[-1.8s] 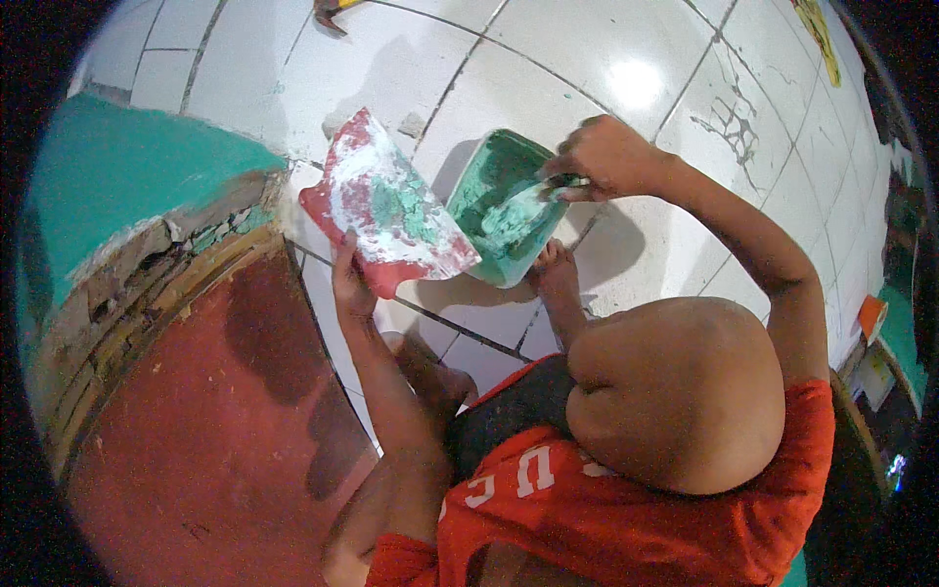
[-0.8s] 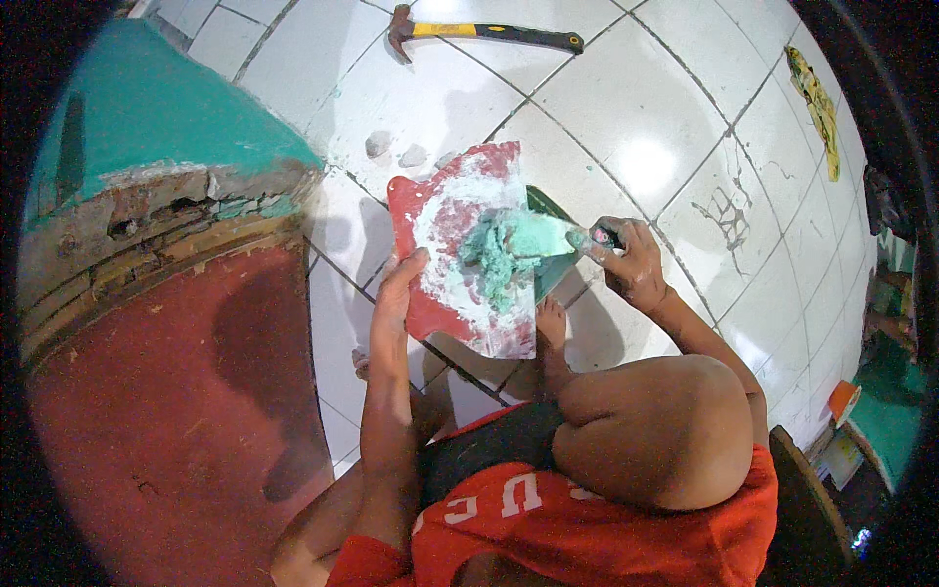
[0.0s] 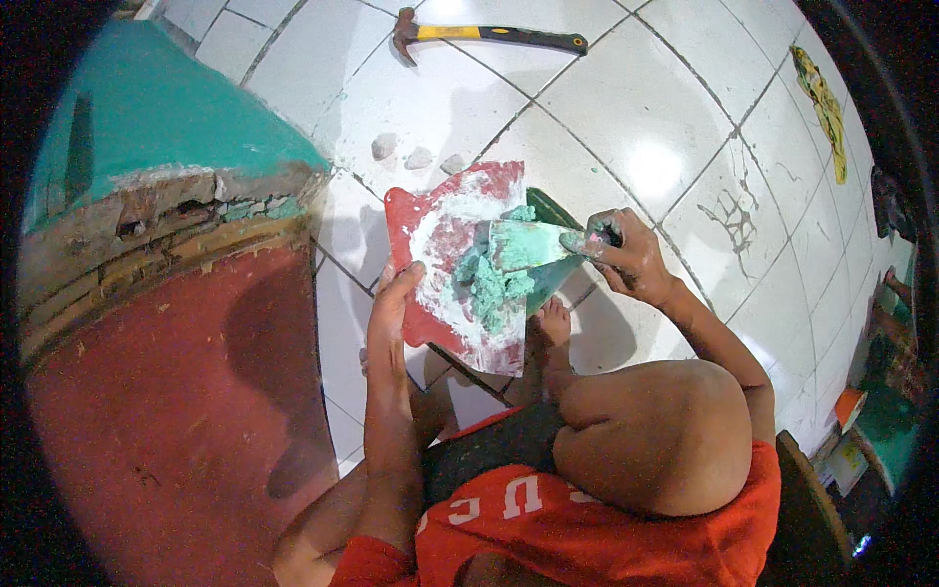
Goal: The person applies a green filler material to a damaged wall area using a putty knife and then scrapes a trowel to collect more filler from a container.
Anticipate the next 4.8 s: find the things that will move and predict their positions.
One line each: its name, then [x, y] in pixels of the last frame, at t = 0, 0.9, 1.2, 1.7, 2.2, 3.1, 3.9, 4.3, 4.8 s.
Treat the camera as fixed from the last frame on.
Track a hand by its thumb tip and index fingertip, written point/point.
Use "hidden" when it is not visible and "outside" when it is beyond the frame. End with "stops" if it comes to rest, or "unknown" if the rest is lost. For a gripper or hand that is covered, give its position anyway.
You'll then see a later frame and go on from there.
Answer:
red plastic scraper board: [459, 266] [393, 263] [420, 269] [440, 266] [439, 250] [458, 251] [472, 258] stops
putty knife with dark handle: [566, 242] [583, 237] [553, 224] [556, 222] [567, 211] [548, 227] [536, 263] [551, 230] [532, 261]
green plastic tub: [546, 255] [546, 255] [518, 260] [525, 252] [540, 253] [541, 245] [548, 234] [538, 245] [540, 241]
left hand: [419, 263]/[418, 244] [360, 273]/[368, 253] [385, 276]/[398, 262] [405, 271]/[417, 253] [398, 267]/[410, 252] [414, 260]/[436, 245] [427, 266]/[442, 259] stops
right hand: [601, 258]/[582, 245] [617, 255]/[605, 238] [580, 229]/[574, 215] [581, 231]/[582, 219] [588, 223]/[584, 206] [574, 255]/[566, 240] [536, 301]/[538, 294] [567, 253]/[568, 250] [546, 278]/[549, 275]

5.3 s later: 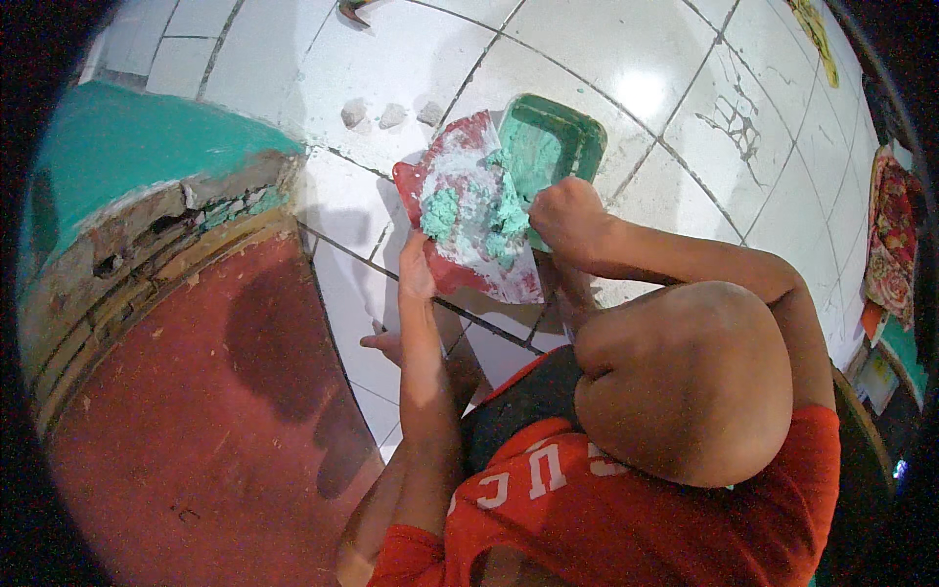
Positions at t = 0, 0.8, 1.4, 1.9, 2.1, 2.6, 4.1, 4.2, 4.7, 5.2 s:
red plastic scraper board: [467, 210] [463, 209] [459, 212] [460, 210] [456, 210] [463, 209] [492, 208] [492, 211] [481, 212] [476, 210]
putty knife with dark handle: [531, 203] [531, 211] [552, 134] [538, 157] [528, 170] [530, 173] [594, 191] [594, 193] [598, 191] [627, 190]
green plastic tub: [547, 161] [551, 159] [549, 173] [542, 177] [537, 174] [534, 174] [590, 183] stops
left hand: [425, 226]/[439, 209] [420, 228]/[432, 208] [418, 230]/[427, 214] [419, 229]/[431, 211] [422, 231]/[429, 218] [417, 231]/[428, 227] [447, 225]/[455, 200] [450, 225]/[457, 198] [430, 230]/[437, 216] [431, 232]/[422, 206]
right hand: [553, 226]/[555, 224] [559, 221]/[561, 217] [575, 118]/[579, 112] [561, 147]/[559, 140] [543, 154]/[539, 147] [543, 174]/[532, 159] [624, 204]/[607, 195] [625, 207]/[607, 197] [631, 209]/[612, 197] [652, 211]/[642, 198]

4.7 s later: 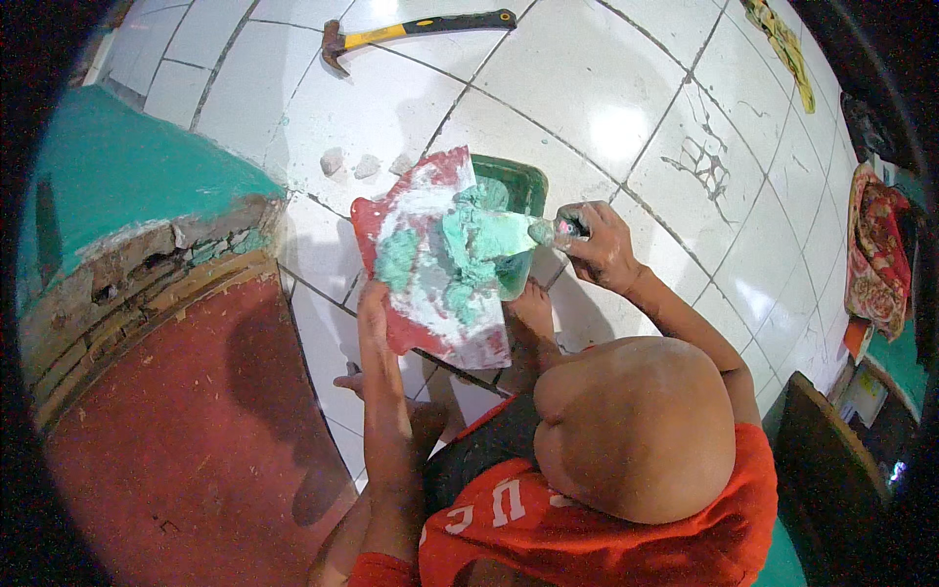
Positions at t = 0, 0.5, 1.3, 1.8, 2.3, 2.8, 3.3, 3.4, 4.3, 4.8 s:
red plastic scraper board: [434, 258] [426, 256] [411, 267] [417, 269] [429, 270] [427, 270] stops
putty knife with dark handle: [537, 230] [573, 227] [502, 210] [494, 237] [486, 244] [488, 239] [471, 243] [474, 243] [496, 242] [494, 241]
green plastic tub: [512, 220] [512, 220] [479, 236] [481, 234] [476, 237] [470, 233] [470, 235] [470, 234] [485, 233] [484, 234]
left hand: [383, 275]/[394, 262] [380, 278]/[376, 253] [377, 284]/[393, 267] [384, 281]/[402, 267] [394, 289]/[398, 270] [392, 286]/[398, 267] [389, 283]/[395, 277] stops
right hand: [578, 246]/[549, 235] [604, 246]/[588, 233] [507, 197]/[503, 193] [503, 225]/[502, 218] [497, 238]/[494, 228] [495, 234]/[497, 225] [479, 233]/[483, 223] [482, 238]/[483, 225] [502, 243]/[505, 226] [500, 242]/[502, 224]

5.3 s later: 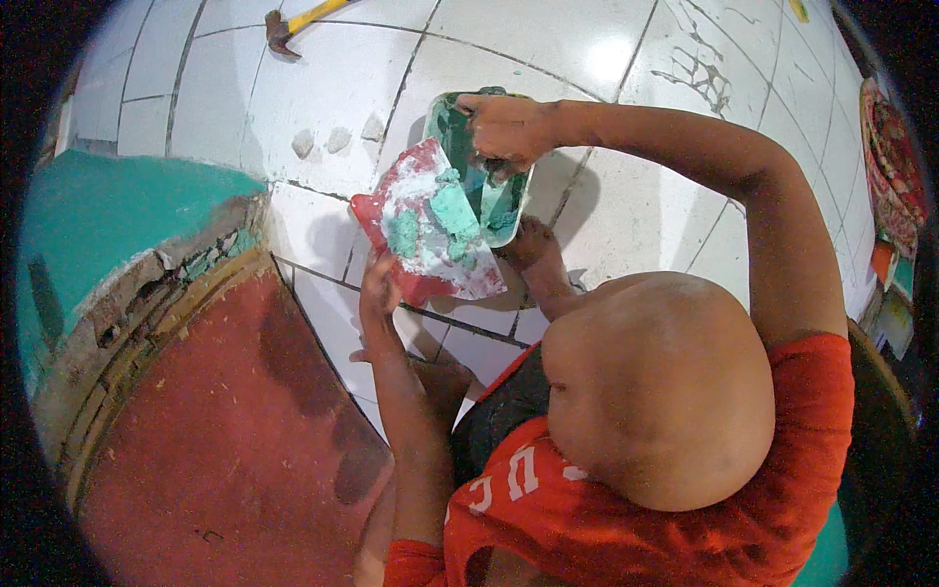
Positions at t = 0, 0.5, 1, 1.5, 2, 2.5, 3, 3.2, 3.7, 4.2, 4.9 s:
red plastic scraper board: [425, 226] [403, 243] [416, 234] [426, 233] [431, 228] [377, 236] [406, 220] [399, 222] [407, 225] [406, 228] [387, 231]
putty knife with dark handle: [496, 175] [478, 136] [483, 136] [492, 156] [474, 152] [536, 131] [472, 160] [471, 166] [503, 174] [503, 182] [550, 98]
green plastic tub: [480, 170] [481, 170] [473, 171] [480, 172] [473, 172] [474, 169] [474, 169] [474, 169] [474, 169] [474, 169] [499, 166]
left hand: [391, 258]/[391, 231] [379, 274]/[381, 256] [380, 259]/[387, 265] [390, 253]/[398, 258] [391, 247]/[395, 236] [346, 271]/[349, 250] [361, 257]/[370, 226] [358, 263]/[367, 233] [364, 265]/[367, 228] [357, 270]/[370, 236] [348, 270]/[357, 246]
right hand: [502, 178]/[492, 160] [485, 130]/[472, 122] [508, 143]/[503, 133] [516, 159]/[518, 153] [499, 155]/[502, 152] [557, 147]/[542, 118] [522, 163]/[488, 157] [518, 180]/[479, 169] [542, 189]/[506, 182] [547, 196]/[508, 189] [581, 85]/[559, 83]

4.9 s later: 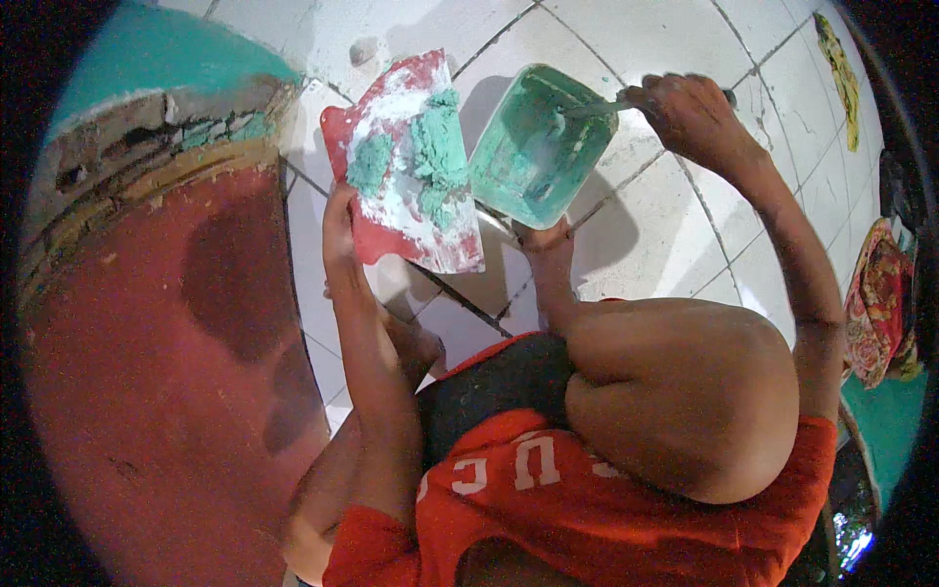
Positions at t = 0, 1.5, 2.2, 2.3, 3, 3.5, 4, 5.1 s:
red plastic scraper board: [406, 164] [434, 163] [439, 161] [440, 161] [461, 175] [463, 140] [452, 132] [313, 157]
putty knife with dark handle: [616, 106] [613, 202] [636, 136] [651, 136] [596, 165] [570, 140] [566, 128] [609, 55]
green plastic tub: [541, 145] [616, 207] [583, 189] stops
left hand: [354, 186]/[371, 167] [378, 178]/[394, 166] [381, 169]/[395, 152] [377, 160]/[393, 143] [417, 141]/[440, 135] [409, 129]/[430, 107] [386, 134]/[413, 110] [270, 199]/[280, 176]
right hand: [650, 107]/[631, 96] [633, 220]/[626, 202] [658, 160]/[653, 125] [666, 156]/[657, 117] [619, 187]/[609, 146] [590, 165]/[588, 132] [606, 162]/[571, 140] [614, 73]/[623, 59]

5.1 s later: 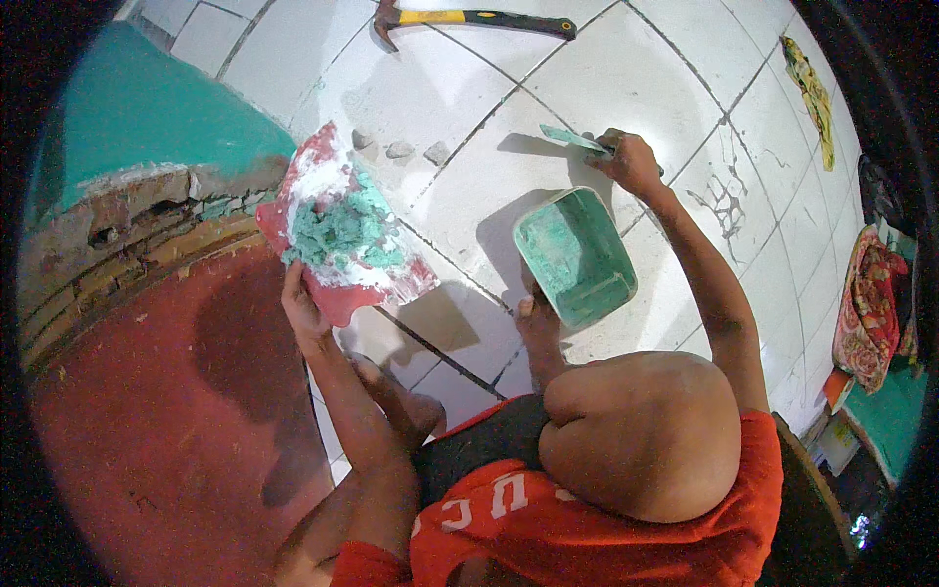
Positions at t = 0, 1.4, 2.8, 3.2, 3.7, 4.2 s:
red plastic scraper board: [340, 227] [443, 230] [453, 244] [446, 246] [437, 233] [433, 225]
putty knife with dark handle: [590, 144] [575, 212] [499, 211] [510, 204] [521, 193] [536, 206]
left hand: [298, 261]/[307, 241] [404, 249]/[411, 220] [399, 239]/[412, 220] [383, 246]/[398, 222] stops
right hand: [595, 159]/[601, 146] [601, 241]/[597, 216] [541, 227]/[511, 214] [558, 219]/[519, 202] [556, 209]/[528, 192] [574, 225]/[538, 207]

